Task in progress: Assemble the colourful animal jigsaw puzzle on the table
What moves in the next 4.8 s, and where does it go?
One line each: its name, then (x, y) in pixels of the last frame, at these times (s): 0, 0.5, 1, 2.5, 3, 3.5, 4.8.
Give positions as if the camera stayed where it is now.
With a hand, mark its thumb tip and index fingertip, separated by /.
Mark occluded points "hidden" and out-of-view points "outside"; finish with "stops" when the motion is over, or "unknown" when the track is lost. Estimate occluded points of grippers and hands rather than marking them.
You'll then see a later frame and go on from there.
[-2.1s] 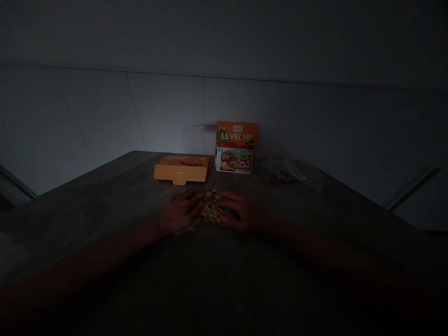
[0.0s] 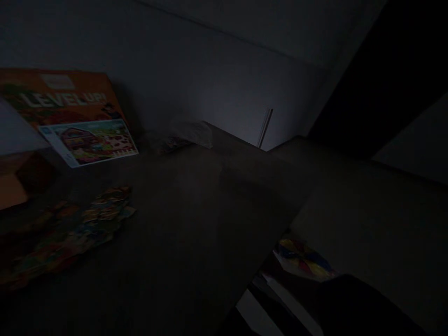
smartphone: hidden hidden (215, 76) (55, 221) (64, 221) (50, 224) (40, 222)

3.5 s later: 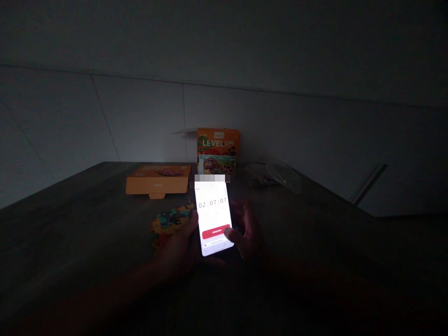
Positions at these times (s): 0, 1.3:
right hand: (225, 228)/(228, 205) (211, 242)/(226, 198)

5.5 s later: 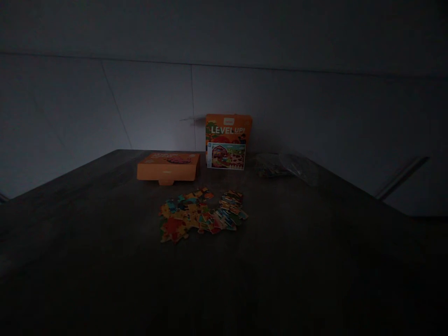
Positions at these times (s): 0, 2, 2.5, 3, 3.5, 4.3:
folded puzzle picture leaflet: (226, 156) (226, 156) (226, 156) (204, 178) (194, 170) (203, 176)

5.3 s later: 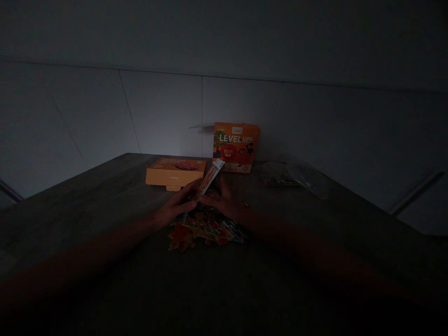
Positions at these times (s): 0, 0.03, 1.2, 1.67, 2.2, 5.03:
folded puzzle picture leaflet: (209, 181) (208, 181) (190, 172) (195, 168) hidden (232, 164)
left hand: (198, 205)/(204, 179) (198, 206)/(204, 180) (154, 169)/(176, 167) (188, 188)/(193, 179) (200, 195)/(200, 196) unknown
right hand: (199, 200)/(207, 167) (199, 200)/(208, 167) (223, 178)/(219, 176) (211, 186)/(209, 180) unknown

